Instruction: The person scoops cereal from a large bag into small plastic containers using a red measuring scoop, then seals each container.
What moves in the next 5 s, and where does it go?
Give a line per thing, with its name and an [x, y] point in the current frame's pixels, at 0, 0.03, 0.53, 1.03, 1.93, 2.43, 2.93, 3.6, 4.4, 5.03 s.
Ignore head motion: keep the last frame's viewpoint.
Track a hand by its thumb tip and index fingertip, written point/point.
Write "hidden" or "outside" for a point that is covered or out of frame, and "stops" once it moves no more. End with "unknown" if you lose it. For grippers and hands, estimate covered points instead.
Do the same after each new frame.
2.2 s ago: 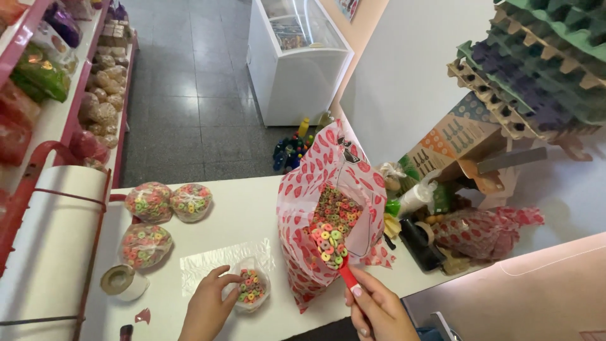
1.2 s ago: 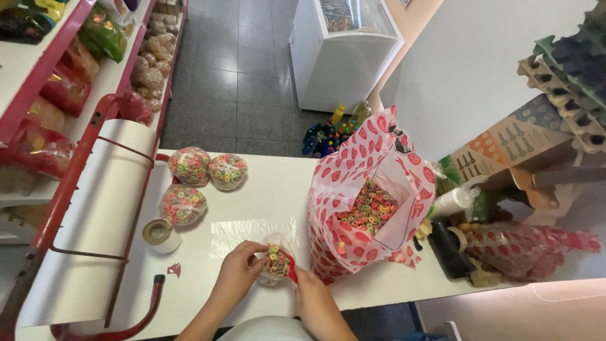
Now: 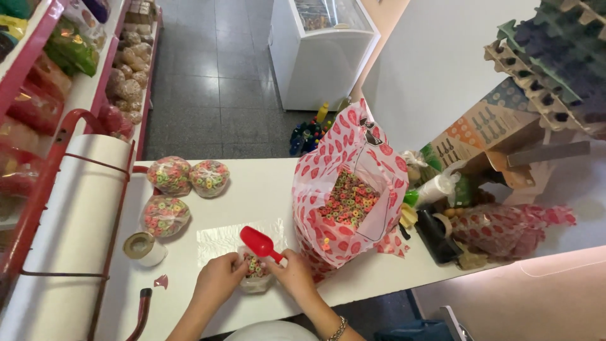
red measuring scoop: [259, 243] [256, 244] [284, 250] [295, 281] [269, 259] [268, 261] [265, 259] [264, 260] [292, 289] hidden
small open clear cereal bag: [255, 271] [255, 271] [264, 261] stops
left hand: [246, 263]/[233, 275] [245, 263]/[232, 275] [263, 260]/[255, 248] [328, 239]/[331, 241] [323, 238]/[327, 222] [329, 243]/[331, 228] [326, 249]/[326, 251] [335, 254]/[334, 256] [373, 275]/[370, 264] unknown
right hand: [266, 263]/[279, 266] [268, 263]/[278, 265] [292, 270]/[298, 261] [293, 288]/[298, 282] [296, 286]/[295, 264] [296, 289]/[298, 274] [297, 291]/[296, 281] [292, 288]/[295, 274] [287, 288]/[286, 282] unknown

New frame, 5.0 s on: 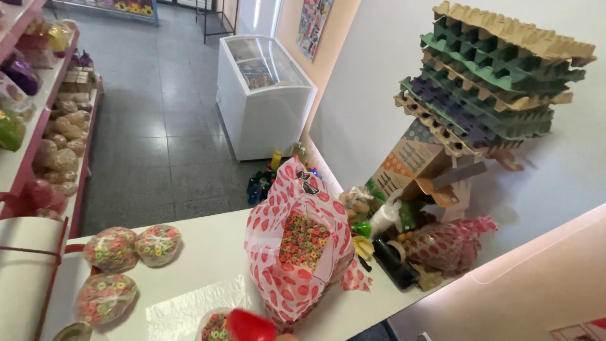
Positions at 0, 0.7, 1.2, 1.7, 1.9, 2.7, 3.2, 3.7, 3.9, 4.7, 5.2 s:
red measuring scoop: hidden hidden hidden [290, 243] [293, 252] [275, 326] [293, 330] [238, 325] [241, 319] [230, 299] [302, 231]

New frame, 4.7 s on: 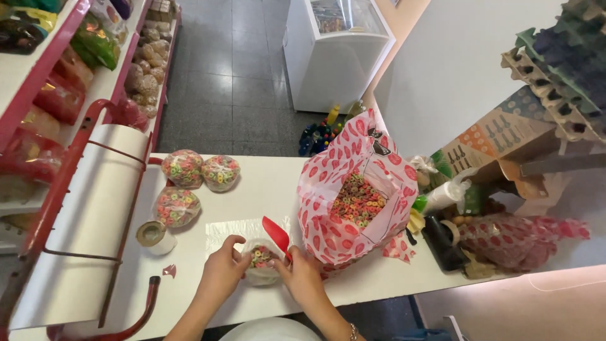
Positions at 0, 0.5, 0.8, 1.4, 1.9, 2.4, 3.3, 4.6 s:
red measuring scoop: [277, 236] [361, 187] [355, 194] [347, 203] [354, 206] [370, 245] [271, 267] [279, 236]
large pink patterned cereal bag: [357, 194] [357, 194] [370, 201] [365, 202] stops
small open clear cereal bag: [261, 261] [280, 260] [280, 260] [280, 260] [280, 260] [264, 261] [257, 265] [253, 262]
left hand: [249, 257]/[245, 247] [296, 241]/[289, 204] [340, 248]/[323, 201] [336, 261]/[335, 228] [257, 260]/[259, 245] [249, 261]/[254, 245] [258, 281]/[260, 240] [240, 256]/[239, 244]
right hand: [277, 261]/[288, 263] [382, 240]/[383, 194] [369, 233]/[372, 197] [354, 216]/[351, 210] [367, 221]/[365, 210] [392, 270]/[380, 251] [285, 279]/[279, 262] [266, 264]/[284, 270]

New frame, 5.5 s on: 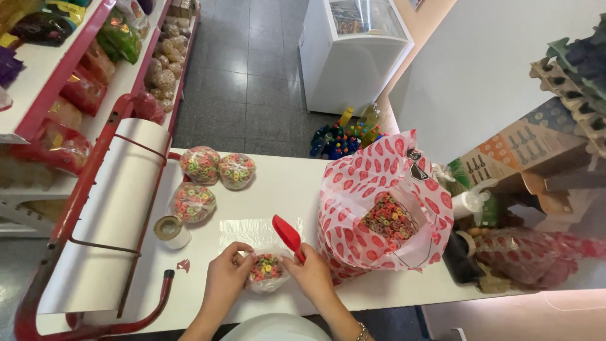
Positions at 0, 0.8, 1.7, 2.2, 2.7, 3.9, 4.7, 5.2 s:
red measuring scoop: [289, 236] [363, 209] [375, 228] [366, 282] [285, 275] [363, 218] [362, 210] [370, 251]
small open clear cereal bag: [267, 271] [276, 272] [276, 272] [276, 272] [268, 274] [296, 278] stops
left hand: [252, 255]/[253, 256] [335, 170]/[348, 171] [284, 242]/[297, 239] [262, 269]/[266, 267] [255, 255]/[271, 248] [321, 197]/[332, 198] [306, 212]/[309, 205] [272, 246]/[284, 235]
right hand: [280, 260]/[299, 263] [365, 218]/[375, 214] [391, 248]/[390, 233] [391, 302]/[379, 281] [305, 283]/[292, 278] [380, 227]/[375, 246] [372, 226]/[376, 211] [393, 281]/[388, 263]

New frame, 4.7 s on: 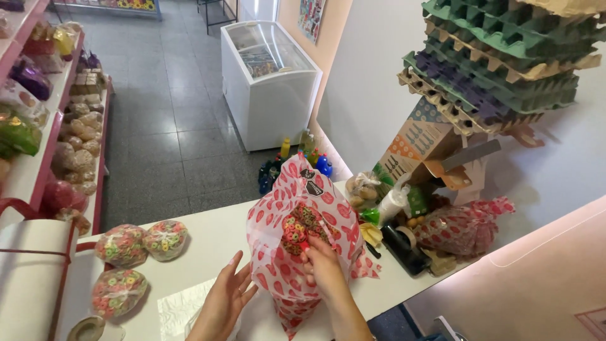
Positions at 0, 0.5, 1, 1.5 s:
red measuring scoop: [296, 237] [309, 276] [255, 325] [222, 324]
small open clear cereal bag: [213, 337] [213, 337] [200, 337] outside
left hand: [233, 260]/[240, 251] [206, 307]/[219, 291] [197, 334]/[213, 310] [193, 328]/[202, 306]
right hand: [309, 250]/[311, 234] [334, 298]/[330, 281] [282, 334]/[269, 318] [260, 338]/[227, 324]

